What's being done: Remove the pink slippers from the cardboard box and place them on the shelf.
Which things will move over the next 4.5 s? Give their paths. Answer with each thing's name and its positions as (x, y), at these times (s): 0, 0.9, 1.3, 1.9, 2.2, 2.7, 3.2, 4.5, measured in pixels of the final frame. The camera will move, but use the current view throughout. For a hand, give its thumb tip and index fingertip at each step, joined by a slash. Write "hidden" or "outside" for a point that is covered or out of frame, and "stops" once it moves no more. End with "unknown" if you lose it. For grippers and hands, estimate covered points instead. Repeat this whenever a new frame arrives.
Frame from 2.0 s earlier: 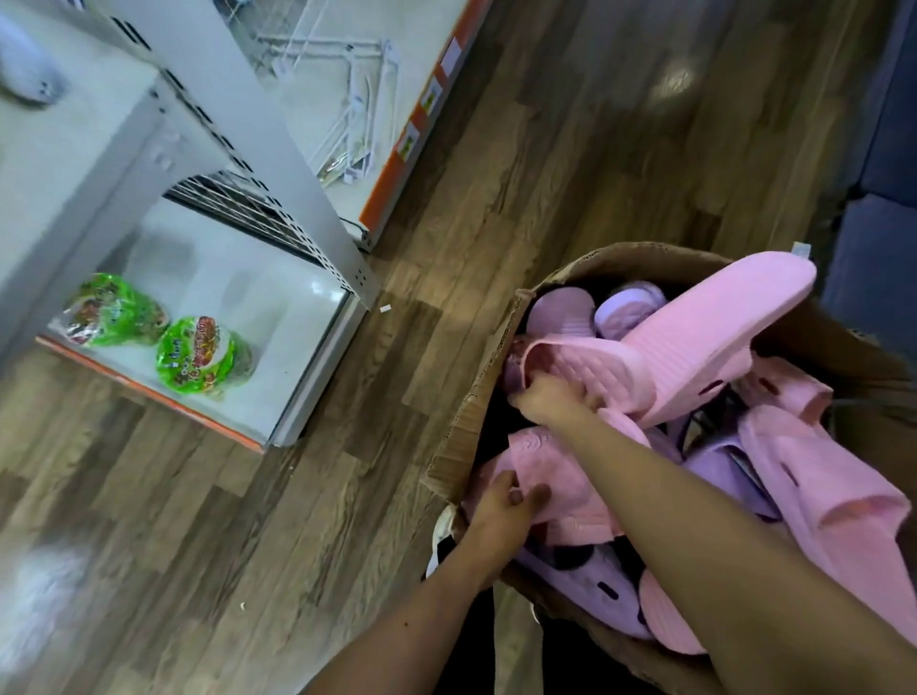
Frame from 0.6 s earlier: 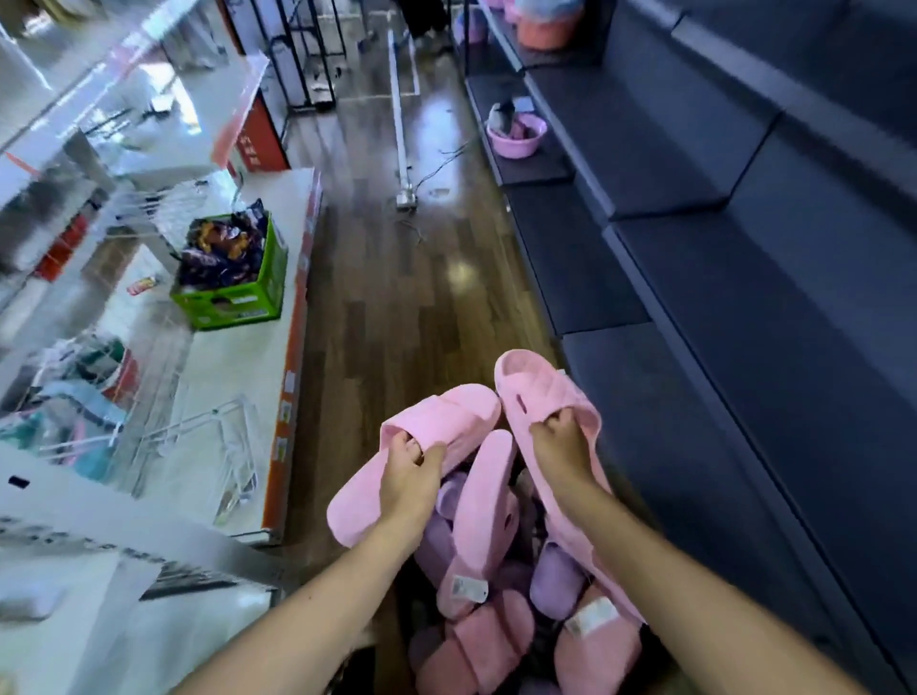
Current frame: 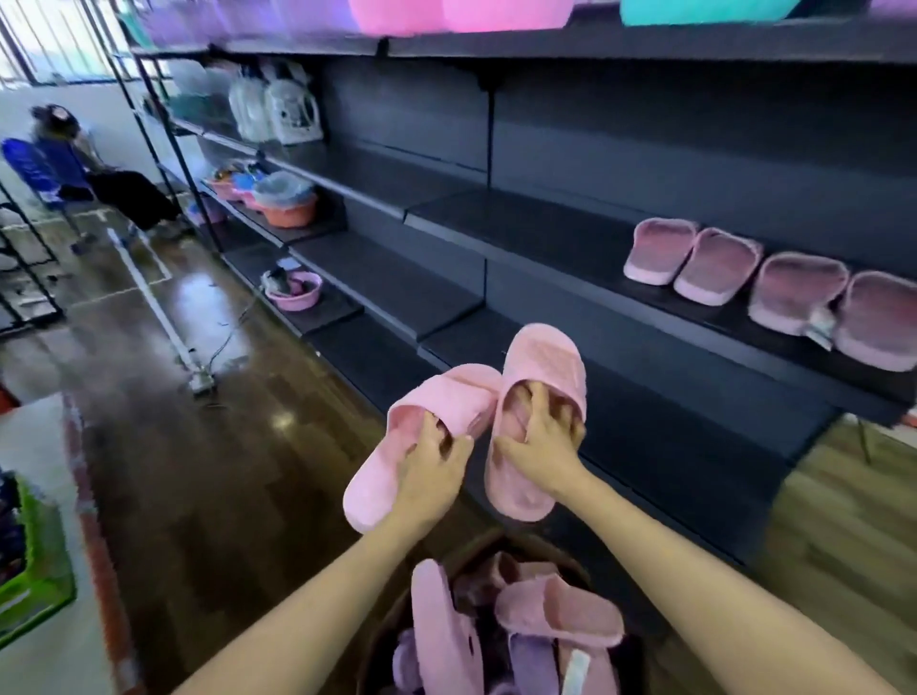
pink slipper: (420, 441) (440, 312) (483, 255) (547, 241) (561, 237) (552, 219) stops
pink slipper: (536, 420) (506, 330) (531, 258) (581, 243) (597, 239) (589, 228) stops
left hand: (465, 433)/(446, 404) (453, 326)/(452, 274) (478, 259)/(481, 213) (551, 226)/(562, 217) (569, 220)/(577, 212) (547, 220)/(561, 216) (592, 421)/(614, 431) (529, 597)/(568, 604)
right hand: (498, 426)/(532, 373) (472, 324)/(514, 292) (502, 236)/(539, 219) (554, 221)/(582, 214) (574, 220)/(595, 210) (578, 238)/(582, 234) (628, 451)/(639, 447) (473, 634)/(468, 636)

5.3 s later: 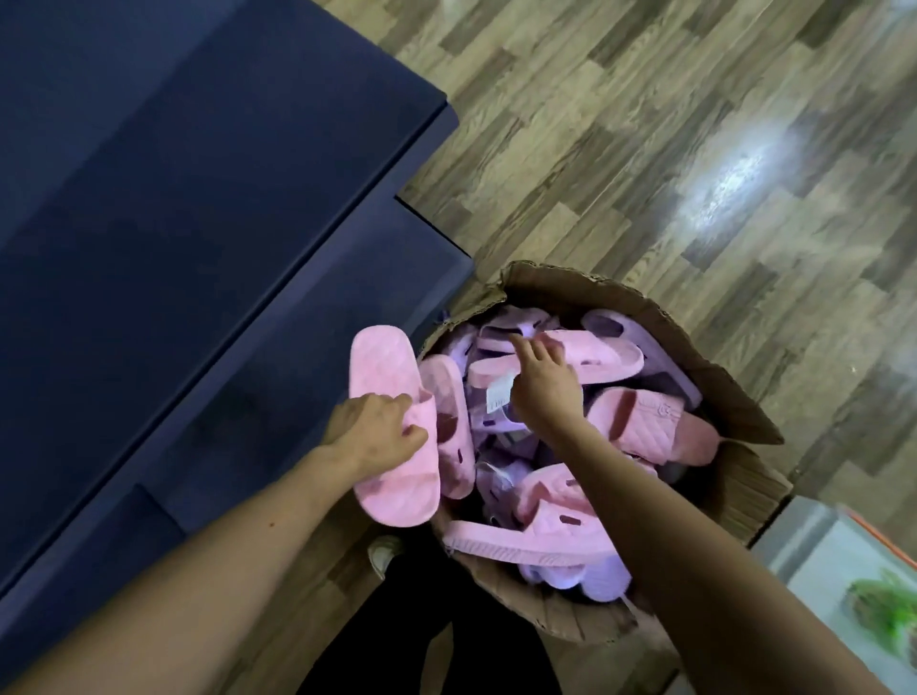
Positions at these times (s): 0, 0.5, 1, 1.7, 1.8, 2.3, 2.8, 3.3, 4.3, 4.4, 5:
pink slipper: (394, 426) (354, 479) (275, 556) outside outside hidden hidden hidden hidden hidden hidden
pink slipper: (559, 358) (540, 389) (391, 550) outside outside hidden hidden hidden hidden hidden hidden
left hand: (415, 416)/(406, 397) (372, 473)/(370, 448) (301, 527)/(308, 477) outside outside unknown
right hand: (522, 378)/(513, 335) (524, 439)/(522, 433) (324, 515)/(283, 465) outside outside unknown

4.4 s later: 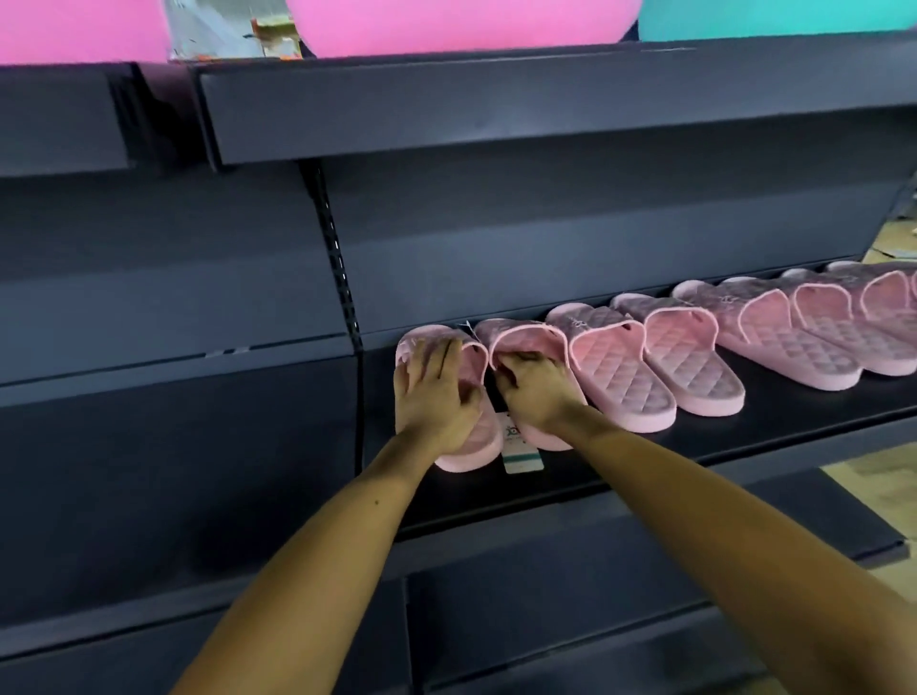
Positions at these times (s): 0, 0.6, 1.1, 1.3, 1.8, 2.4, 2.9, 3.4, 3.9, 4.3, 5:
left hand: (470, 384)/(458, 336) (833, 444)/(824, 413) outside outside outside outside outside outside outside outside outside
right hand: (501, 372)/(496, 371) (869, 474)/(831, 445) outside outside outside outside outside outside outside outside outside

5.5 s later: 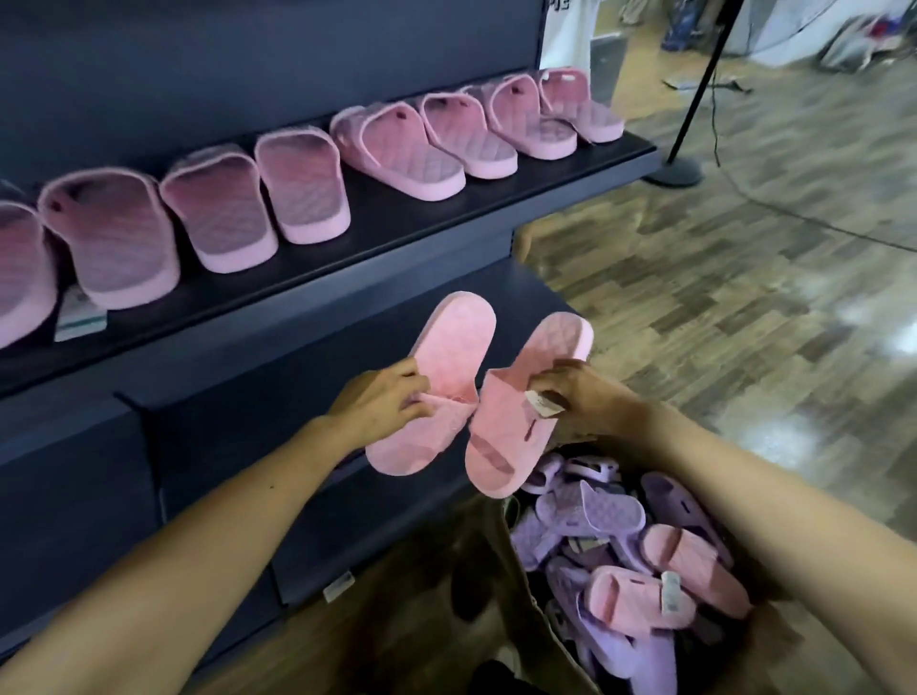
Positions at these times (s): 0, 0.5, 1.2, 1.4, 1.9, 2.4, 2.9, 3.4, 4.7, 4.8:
pink slipper: (434, 384) (412, 380) (484, 406) (487, 405) (497, 350) (460, 347) (68, 349) outside outside outside
pink slipper: (526, 406) (564, 357) (500, 324) (490, 321) (533, 297) (525, 296) (217, 280) outside outside outside
left hand: (433, 402)/(424, 397) (417, 381)/(397, 379) (495, 384)/(467, 368) (501, 381)/(473, 367) (468, 368)/(467, 293) (433, 326)/(432, 259) (6, 279)/(18, 178) outside outside outside
right hand: (543, 414)/(526, 399) (541, 335)/(548, 323) (495, 327)/(511, 328) (500, 364)/(505, 339) (505, 312)/(532, 305) (481, 309)/(510, 288) (193, 356)/(190, 228) outside outside outside

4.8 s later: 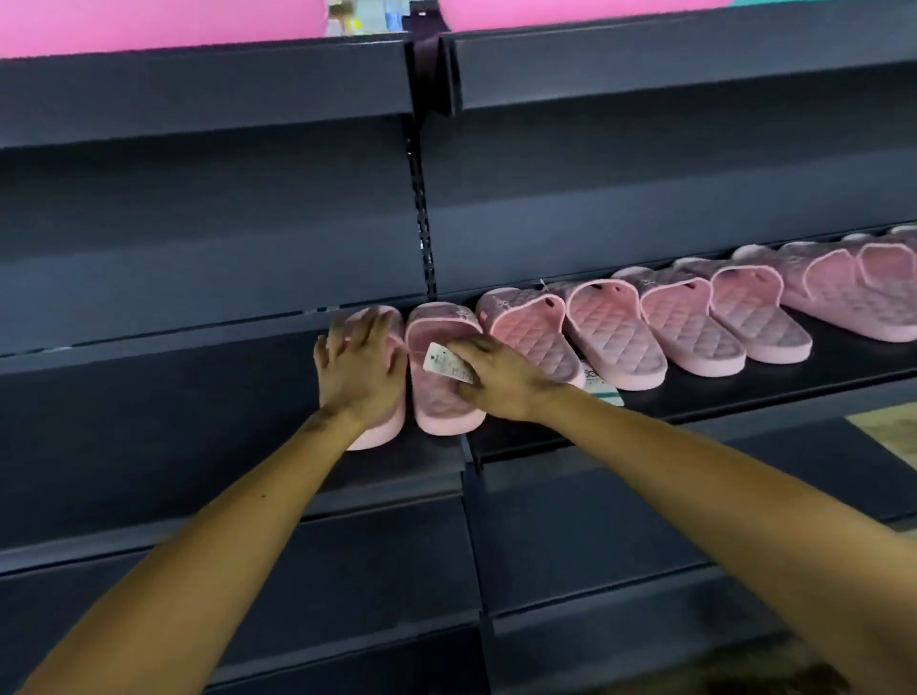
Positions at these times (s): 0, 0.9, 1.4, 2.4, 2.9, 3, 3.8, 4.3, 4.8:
pink slipper: outside outside outside outside outside outside (797, 684) outside (113, 679)
pink slipper: outside outside outside outside outside outside outside outside (278, 610)
left hand: (398, 344)/(388, 309) outside outside outside outside outside (798, 654)/(775, 607) (653, 692)/(622, 599) (127, 543)/(175, 489)
right hand: (454, 386)/(444, 340) outside outside outside outside outside (856, 650)/(863, 640) outside/(700, 611) (277, 543)/(277, 517)

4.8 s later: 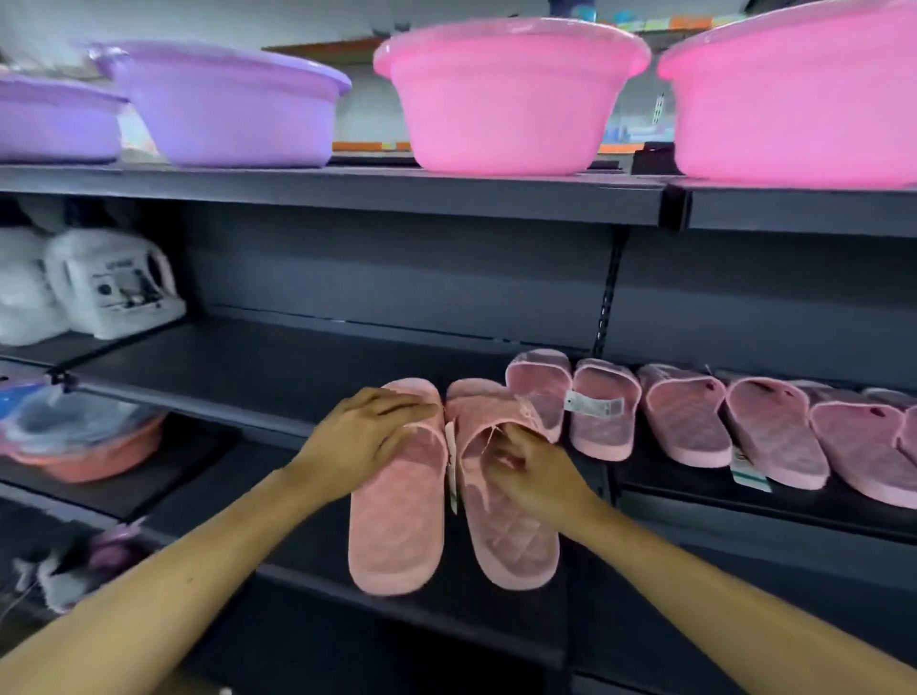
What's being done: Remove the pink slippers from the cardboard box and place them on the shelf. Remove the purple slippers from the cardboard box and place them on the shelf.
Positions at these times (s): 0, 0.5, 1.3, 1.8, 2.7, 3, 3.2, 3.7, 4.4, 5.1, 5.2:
pink slipper: (398, 487) (394, 409) (409, 385) (413, 369) (413, 371) (413, 371) (413, 371) (413, 371) hidden hidden hidden
pink slipper: (500, 481) (438, 401) (448, 388) (453, 375) (463, 386) (465, 380) (467, 380) (479, 385) hidden hidden hidden
left hand: (422, 420)/(430, 411) (401, 373)/(410, 358) (435, 384)/(428, 346) (430, 359)/(427, 342) (478, 419)/(487, 389) (478, 419)/(490, 384) (488, 408)/(492, 378) (661, 496)/(681, 467) outside outside outside
right hand: (485, 461)/(484, 448) (437, 388)/(449, 384) (434, 388)/(450, 399) (441, 379)/(455, 363) (514, 444)/(511, 412) (516, 429)/(516, 408) (522, 444)/(516, 407) (712, 531)/(712, 485) outside outside outside

